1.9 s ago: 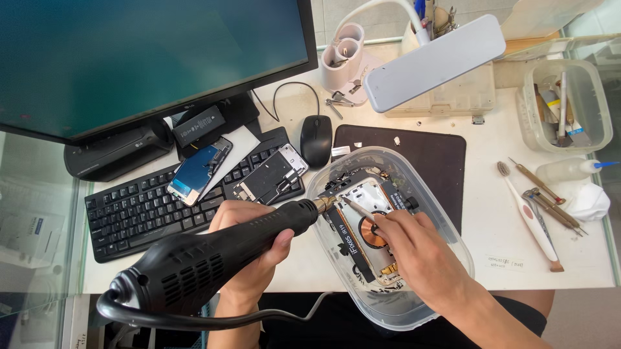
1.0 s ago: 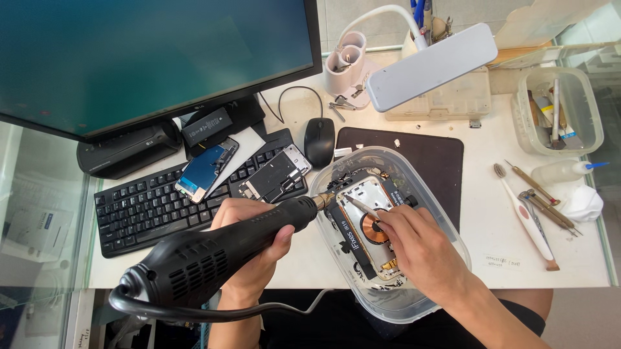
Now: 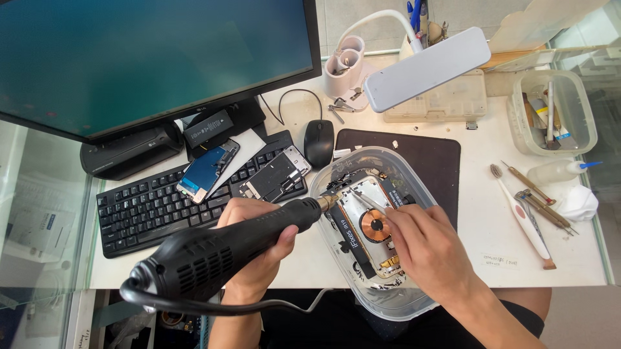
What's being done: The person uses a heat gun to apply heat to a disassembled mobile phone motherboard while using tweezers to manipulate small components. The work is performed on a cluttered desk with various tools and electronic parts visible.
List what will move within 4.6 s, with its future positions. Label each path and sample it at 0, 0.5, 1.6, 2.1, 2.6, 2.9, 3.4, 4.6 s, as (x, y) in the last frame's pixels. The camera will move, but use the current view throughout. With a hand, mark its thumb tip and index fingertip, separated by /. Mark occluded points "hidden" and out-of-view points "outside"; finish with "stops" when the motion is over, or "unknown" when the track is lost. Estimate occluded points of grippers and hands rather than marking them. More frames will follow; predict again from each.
black heat gun: (225, 249) (208, 270) (233, 245) (245, 226) (243, 226) (243, 227) (244, 226) (256, 203)
thin metal scraping tool: (375, 206) (396, 219) (395, 202) (393, 203) (393, 202) (393, 202) (391, 201) (386, 202)
left hand: (303, 224)/(277, 216) (293, 233)/(264, 220) (311, 223)/(284, 209) (316, 210)/(293, 199) (314, 210)/(290, 199) (313, 209)/(291, 198) (314, 208)/(292, 198) (313, 190)/(297, 190)
right hand: (390, 227)/(388, 214) (409, 240)/(411, 224) (401, 219)/(404, 208) (402, 222)/(402, 209) (401, 221)/(403, 209) (400, 222)/(402, 208) (405, 223)/(401, 203) (401, 235)/(393, 207)

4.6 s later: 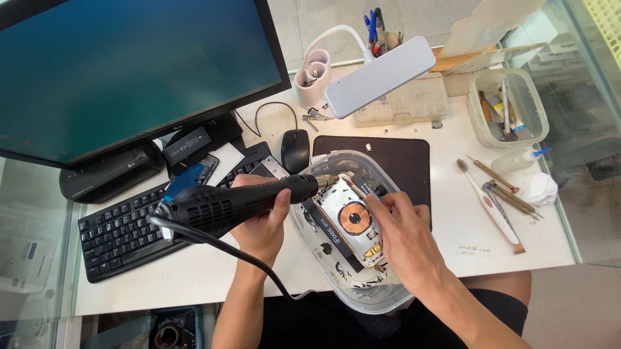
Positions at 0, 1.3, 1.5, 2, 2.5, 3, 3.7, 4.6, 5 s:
black heat gun: (240, 202) (230, 211) (228, 214) (228, 213) (235, 203) (237, 199) (231, 202) stops
left hand: (291, 186)/(277, 188) (284, 195)/(269, 194) (281, 196)/(268, 194) (282, 197)/(269, 195) (289, 188)/(275, 187) (288, 184)/(275, 186) (281, 186)/(269, 189) stops
right hand: (379, 225)/(369, 200) (370, 206)/(369, 195) (373, 207)/(374, 195) (371, 207)/(371, 193) (369, 208)/(370, 194) (375, 211)/(366, 190) (368, 207)/(367, 192) (372, 212)/(363, 190) (375, 210)/(363, 189)

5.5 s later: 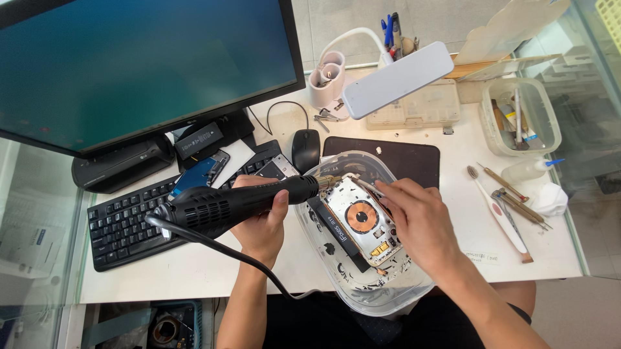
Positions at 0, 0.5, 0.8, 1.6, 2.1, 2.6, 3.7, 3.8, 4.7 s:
thin metal scraping tool: (373, 189) (379, 169) (378, 162) (379, 160) (379, 164) (381, 165) (372, 171) (372, 171) (365, 175)
left hand: (290, 188)/(277, 188) (289, 191)/(276, 188) (284, 191)/(273, 187) (284, 192)/(273, 188) (285, 193)/(272, 188) (285, 193)/(274, 188) (283, 193)/(272, 189) (283, 193)/(272, 190) (277, 192)/(266, 193)
right hand: (387, 201)/(377, 184) (390, 170)/(384, 161) (392, 163)/(383, 152) (388, 161)/(384, 155) (392, 164)/(386, 161) (397, 163)/(388, 156) (387, 175)/(381, 165) (384, 175)/(380, 166) (384, 176)/(374, 169)

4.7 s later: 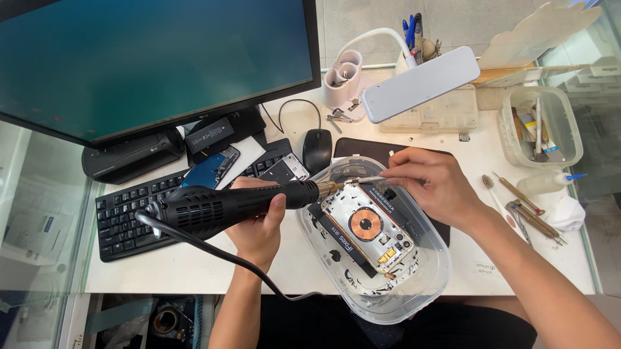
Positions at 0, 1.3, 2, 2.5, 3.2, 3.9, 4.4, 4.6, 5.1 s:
thin metal scraping tool: (376, 178) (380, 177) (371, 167) (367, 167) (363, 170) (366, 172) (370, 174) stops
right hand: (395, 181)/(385, 173) (393, 181)/(387, 173) (385, 167)/(375, 163) (384, 163)/(370, 163) (378, 165)/(367, 164) (377, 170)/(368, 167) (383, 173)/(374, 168) stops

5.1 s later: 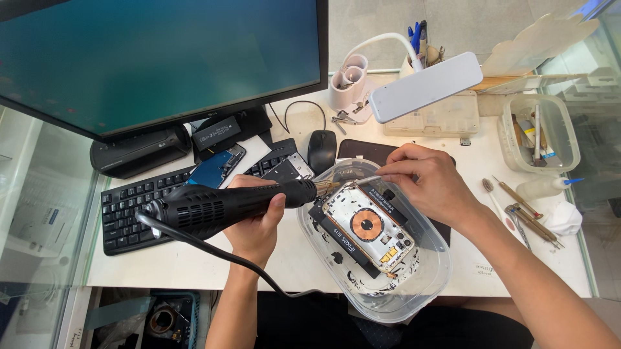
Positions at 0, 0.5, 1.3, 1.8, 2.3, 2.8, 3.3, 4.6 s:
thin metal scraping tool: (375, 178) (374, 200) stops
right hand: (391, 177)/(382, 174) (388, 206)/(384, 197) (392, 214)/(388, 197) (390, 212)/(386, 196) (398, 227)/(388, 199) (391, 223)/(388, 203) stops

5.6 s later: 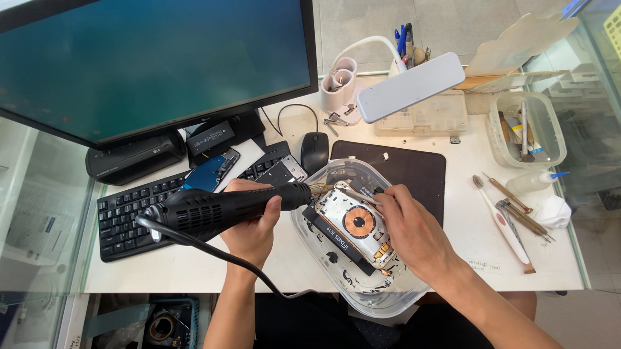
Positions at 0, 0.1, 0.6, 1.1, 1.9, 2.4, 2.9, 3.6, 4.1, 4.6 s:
right hand: (382, 215)/(380, 199) (381, 214)/(380, 199) (388, 221)/(377, 196) (391, 218)/(384, 196) (388, 215)/(381, 194) (386, 216)/(380, 196) (387, 216)/(381, 194) (395, 204)/(385, 192) (392, 208)/(386, 195) (385, 217)/(379, 202)

